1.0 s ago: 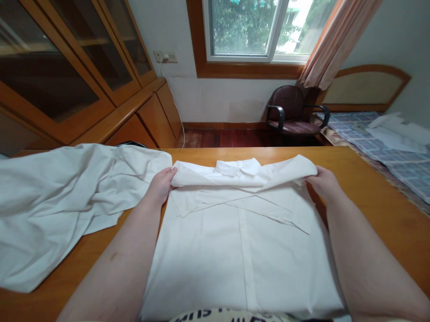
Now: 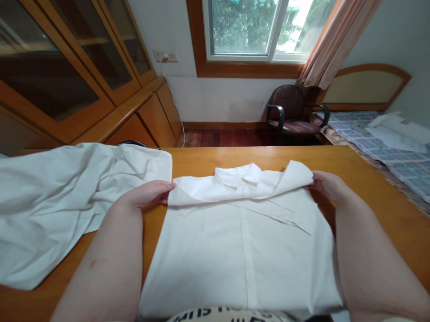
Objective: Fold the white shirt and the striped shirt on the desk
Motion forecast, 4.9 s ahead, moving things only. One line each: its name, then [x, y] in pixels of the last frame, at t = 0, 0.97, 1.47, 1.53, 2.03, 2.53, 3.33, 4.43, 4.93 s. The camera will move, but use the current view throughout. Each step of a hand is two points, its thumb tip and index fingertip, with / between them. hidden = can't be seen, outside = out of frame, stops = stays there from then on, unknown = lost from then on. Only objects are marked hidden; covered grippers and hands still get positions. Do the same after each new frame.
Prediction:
left hand: [177, 186]/[172, 190] [183, 186]/[182, 183] [188, 184]/[187, 177] [189, 183]/[188, 174] [187, 172]/[185, 168] [183, 187]/[180, 172] [179, 178]/[174, 175] [184, 170]/[188, 170] [176, 194]/[176, 191]
right hand: [310, 178]/[308, 178] [306, 179]/[311, 177] [294, 183]/[293, 176] [293, 182]/[291, 174] [296, 176]/[297, 173] [300, 189]/[293, 181] [299, 188]/[293, 184] [294, 173]/[290, 170] [307, 202]/[303, 198]

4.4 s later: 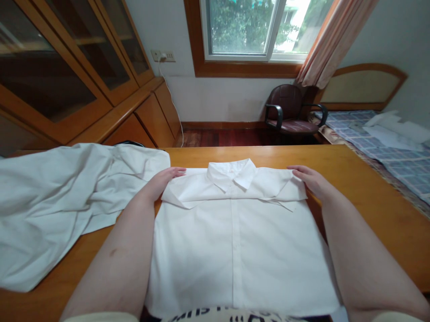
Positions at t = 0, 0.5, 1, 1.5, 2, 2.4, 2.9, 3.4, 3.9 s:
left hand: [182, 170]/[186, 170] [174, 194]/[174, 191] [172, 204]/[177, 200] [172, 172]/[169, 178] [174, 174]/[172, 178] stops
right hand: [291, 171]/[287, 169] [303, 200]/[300, 196] [304, 201]/[298, 208] [291, 175]/[298, 181] [291, 177]/[296, 181] [294, 177]/[301, 181] [295, 170]/[298, 175] [295, 168]/[298, 171] [295, 171]/[298, 170]

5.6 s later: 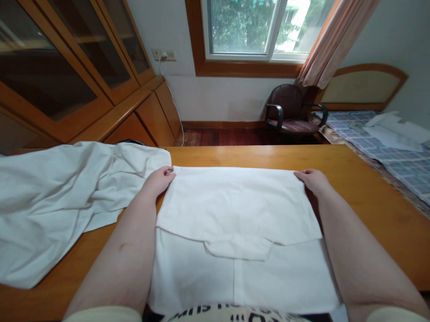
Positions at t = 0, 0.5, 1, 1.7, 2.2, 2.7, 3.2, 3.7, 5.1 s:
white collared shirt: [239, 232] [238, 232] [239, 233] [239, 228] [238, 218] [238, 218] [238, 215] [238, 216] [239, 220]
left hand: [175, 175]/[173, 170] [173, 180]/[175, 173] [177, 170]/[174, 168] [175, 172]/[176, 166] [175, 170]/[173, 163] [183, 172]/[187, 165] [200, 178]/[199, 164] [202, 225]/[208, 202] [226, 177]/[224, 165]
right hand: [294, 176]/[298, 178] [295, 175]/[298, 177] [297, 175]/[300, 178] [295, 170]/[297, 172] [287, 162]/[291, 162] [285, 167]/[290, 163] [290, 166]/[293, 163] [269, 218]/[257, 192] [231, 176]/[235, 163]

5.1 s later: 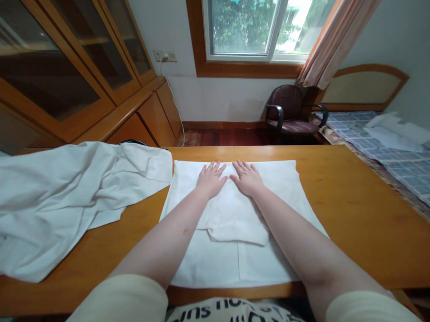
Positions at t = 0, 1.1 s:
left hand: [226, 177]/[224, 165] [196, 173]/[186, 161]
right hand: [231, 175]/[235, 163] [204, 195]/[211, 178]

